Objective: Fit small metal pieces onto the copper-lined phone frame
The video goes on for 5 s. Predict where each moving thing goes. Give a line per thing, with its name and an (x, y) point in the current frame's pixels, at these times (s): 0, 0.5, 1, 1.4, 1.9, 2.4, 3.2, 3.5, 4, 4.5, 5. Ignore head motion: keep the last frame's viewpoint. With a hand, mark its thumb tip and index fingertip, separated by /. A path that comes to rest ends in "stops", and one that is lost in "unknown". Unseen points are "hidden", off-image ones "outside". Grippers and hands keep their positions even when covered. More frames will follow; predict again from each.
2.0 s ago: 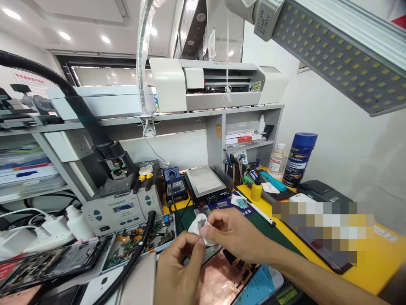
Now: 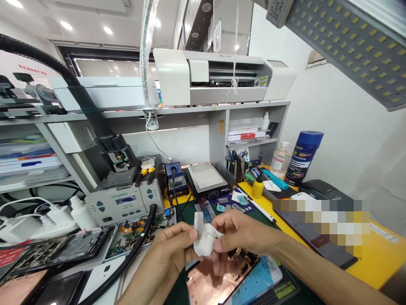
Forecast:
small silver metal piece: (199, 223) (190, 216) (175, 208) (176, 208) (187, 211) (195, 214) (200, 215) (201, 226) (203, 226) (200, 218) (199, 214)
white cleaning wipe: (206, 241) (204, 229) (185, 222) (193, 222) (207, 220) (208, 224) (208, 227) (210, 237) (214, 234) (222, 216) (206, 220)
left hand: (199, 230)/(197, 239) (191, 223)/(189, 231) (179, 215)/(177, 222) (179, 215)/(177, 224) (190, 217)/(189, 223) (199, 222)/(198, 229) (204, 227)/(206, 236) (201, 226)/(202, 238) (203, 228)/(201, 246) (195, 222)/(196, 234) (195, 221)/(198, 224)
right hand: (215, 248)/(210, 251) (213, 216)/(206, 230) (220, 194)/(213, 211) (218, 203)/(208, 207) (215, 204)/(214, 210) (217, 211)/(209, 218) (203, 226)/(206, 232) (209, 226)/(219, 234) (210, 218)/(222, 231) (219, 195)/(225, 213) (207, 219)/(203, 228)

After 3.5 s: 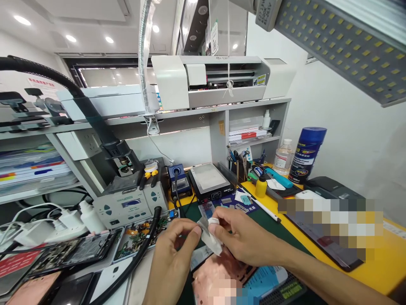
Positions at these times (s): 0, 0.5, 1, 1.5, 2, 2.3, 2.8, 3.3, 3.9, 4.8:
small silver metal piece: (204, 226) (205, 226) (202, 219) (201, 215) (205, 223) (203, 224) (196, 215) (203, 224) (207, 226) (209, 228)
white cleaning wipe: (213, 237) (217, 234) (224, 216) (208, 220) (210, 231) (207, 237) (212, 221) (211, 215) (218, 231) (225, 227)
left hand: (203, 227)/(205, 238) (205, 228)/(204, 246) (197, 223)/(198, 234) (197, 222)/(201, 224) (207, 232)/(208, 251) (203, 235)/(204, 253) (199, 222)/(201, 232) (196, 227)/(196, 241) (204, 229)/(203, 239) (205, 229)/(204, 248)
right hand: (211, 226)/(221, 234) (212, 218)/(224, 231) (220, 195)/(227, 213) (209, 220)/(205, 228) (206, 227)/(210, 233) (210, 221)/(213, 237) (215, 212)/(219, 222) (216, 223)/(208, 223) (213, 223)/(222, 232) (223, 217)/(225, 225)

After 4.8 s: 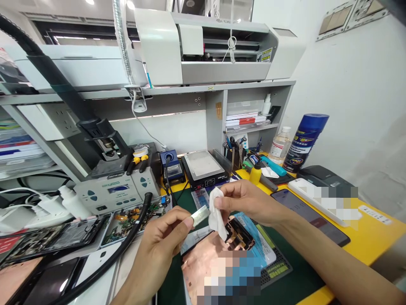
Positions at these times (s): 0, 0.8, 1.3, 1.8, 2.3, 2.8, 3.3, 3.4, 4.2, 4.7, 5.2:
small silver metal piece: (200, 215) (203, 221) (197, 231) (194, 228) (200, 215) (196, 216) (194, 210) (195, 209) (200, 214) (198, 211) (190, 212)
white cleaning wipe: (217, 214) (222, 208) (216, 244) (214, 241) (214, 227) (214, 231) (221, 210) (216, 216) (213, 232) (216, 233) (222, 215)
left hand: (196, 216)/(194, 235) (195, 221)/(192, 241) (196, 217)/(194, 234) (197, 213)/(197, 229) (201, 215)/(201, 225) (201, 218)/(196, 232) (195, 215)/(192, 232) (196, 215)/(193, 231) (196, 216)/(200, 232) (194, 211)/(195, 223) (189, 211)/(185, 220)
right hand: (216, 204)/(218, 212) (216, 202)/(219, 205) (206, 241)/(214, 239) (200, 240)/(206, 229) (199, 214)/(207, 214) (198, 219)/(200, 208) (211, 193)/(209, 194) (208, 205)/(205, 202) (205, 215)/(211, 231) (204, 223)/(205, 223) (214, 200)/(212, 201)

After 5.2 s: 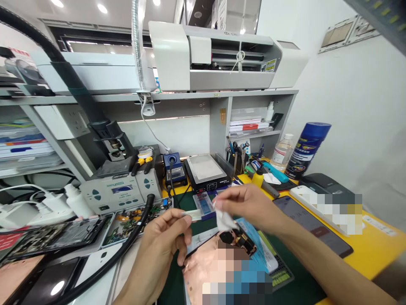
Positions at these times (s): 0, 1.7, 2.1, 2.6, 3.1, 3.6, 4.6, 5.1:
small silver metal piece: (193, 215) (189, 274) (205, 256) (204, 253) (203, 253) (203, 253) (207, 241) (204, 243)
white cleaning wipe: (225, 219) (266, 220) stops
small teal sticker: hidden (227, 200) (220, 224) (215, 240) (208, 241) (208, 243) (217, 225) (212, 228)
left hand: (192, 213)/(188, 222) (198, 263)/(190, 270) (208, 244)/(207, 252) (208, 240)/(213, 251) (199, 240)/(210, 250) (201, 239)/(208, 244) (208, 233)/(209, 236) (204, 231)/(204, 241)
right hand: (217, 204)/(215, 205) (228, 198)/(228, 201) (221, 226)/(217, 227) (218, 241)/(211, 242) (210, 242)/(205, 241) (212, 243)/(209, 243) (219, 227)/(218, 225) (216, 230)/(213, 229)

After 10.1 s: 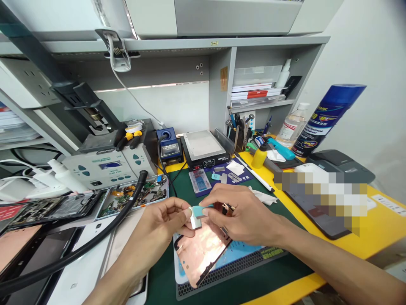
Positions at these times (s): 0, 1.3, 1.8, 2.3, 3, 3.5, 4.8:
small teal sticker: (199, 211) (202, 203) (199, 205) (199, 206) (199, 208) (198, 212) (197, 211)
right hand: (209, 211)/(202, 213) (210, 205)/(204, 204) (209, 207)/(203, 206) (210, 208)/(203, 208) (210, 210)/(202, 211) (210, 211)/(200, 213) (208, 211)/(199, 214)

